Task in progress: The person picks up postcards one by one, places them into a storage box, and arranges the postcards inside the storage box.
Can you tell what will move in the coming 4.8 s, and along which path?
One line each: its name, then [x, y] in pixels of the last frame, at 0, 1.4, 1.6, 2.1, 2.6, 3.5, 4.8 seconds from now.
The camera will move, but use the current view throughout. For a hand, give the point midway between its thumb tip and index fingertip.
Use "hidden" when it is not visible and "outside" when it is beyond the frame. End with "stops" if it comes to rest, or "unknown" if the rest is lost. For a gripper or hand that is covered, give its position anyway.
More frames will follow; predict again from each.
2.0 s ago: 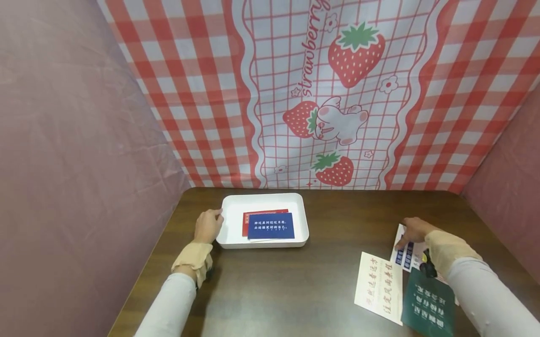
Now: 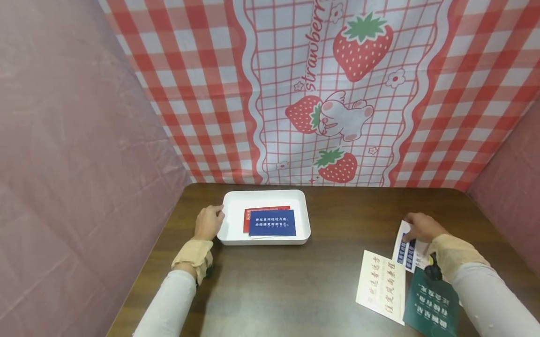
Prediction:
white postcard with blue stripes: [412, 250] [412, 240] [411, 239] [408, 232] [404, 229] [395, 224] [382, 214]
right hand: [407, 230] [421, 216] [423, 214] [424, 209] [424, 207] [418, 205] [408, 200]

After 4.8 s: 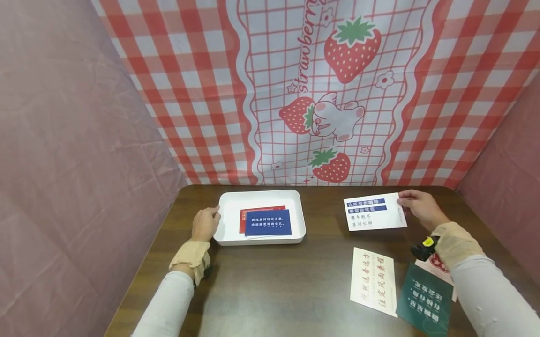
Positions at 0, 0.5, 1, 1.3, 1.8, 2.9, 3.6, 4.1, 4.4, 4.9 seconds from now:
white postcard with blue stripes: [375, 212] [373, 207] [368, 201] [363, 199] [355, 198] [342, 197] [332, 199] [325, 198] [321, 199] [313, 196]
right hand: [400, 197] [400, 193] [395, 190] [391, 187] [384, 187] [369, 186] [359, 187] [352, 187] [347, 188] [340, 185]

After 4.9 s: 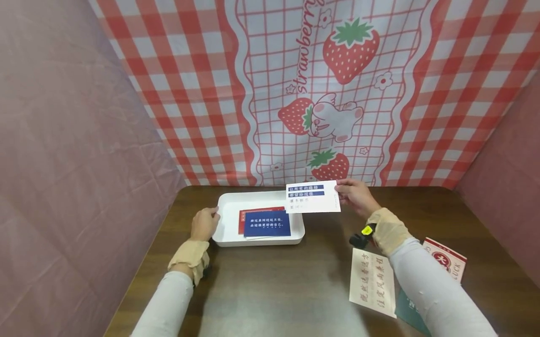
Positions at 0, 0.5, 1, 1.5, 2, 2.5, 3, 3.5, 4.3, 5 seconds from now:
white postcard with blue stripes: [312, 197] [300, 201] [291, 208] [283, 216] [274, 218] [266, 227] stops
right hand: [339, 185] [325, 189] [315, 196] [307, 202] [298, 205] [298, 207] [307, 208] [322, 211] [333, 216] [342, 222]

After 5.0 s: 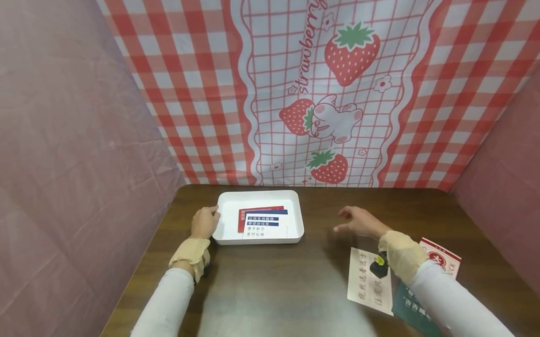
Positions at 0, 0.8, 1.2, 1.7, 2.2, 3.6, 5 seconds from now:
cream postcard with red calligraphy: [370, 281] [370, 281] [370, 281] [370, 281] [370, 278] [369, 278] [362, 266]
right hand: [341, 222] [352, 235] [354, 243] [358, 259] [359, 263] [361, 252] [362, 238]

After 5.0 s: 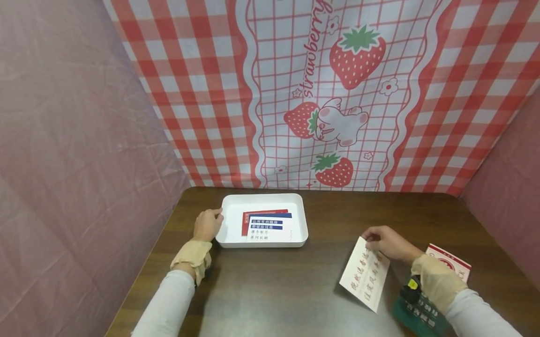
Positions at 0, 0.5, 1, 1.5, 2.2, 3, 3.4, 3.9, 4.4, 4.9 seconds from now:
cream postcard with red calligraphy: [365, 273] [360, 271] [355, 267] [351, 263] [344, 254] [338, 226] [335, 221] [324, 212] [315, 206] [306, 205]
right hand: [367, 242] [367, 239] [365, 237] [364, 234] [361, 227] [362, 209] [360, 205] [351, 199] [343, 194] [333, 192]

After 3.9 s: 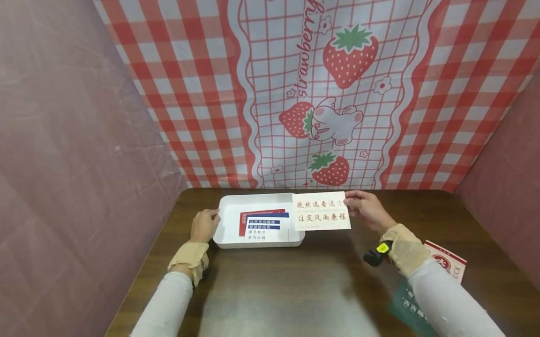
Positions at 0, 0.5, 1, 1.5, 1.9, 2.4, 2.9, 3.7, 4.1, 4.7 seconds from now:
cream postcard with red calligraphy: [321, 211] [311, 206] [303, 204] [293, 204] [284, 212] [278, 220] [270, 226] stops
right hand: [347, 198] [338, 193] [329, 191] [319, 193] [309, 200] [301, 207] [298, 206] [313, 206] [330, 207] [351, 210]

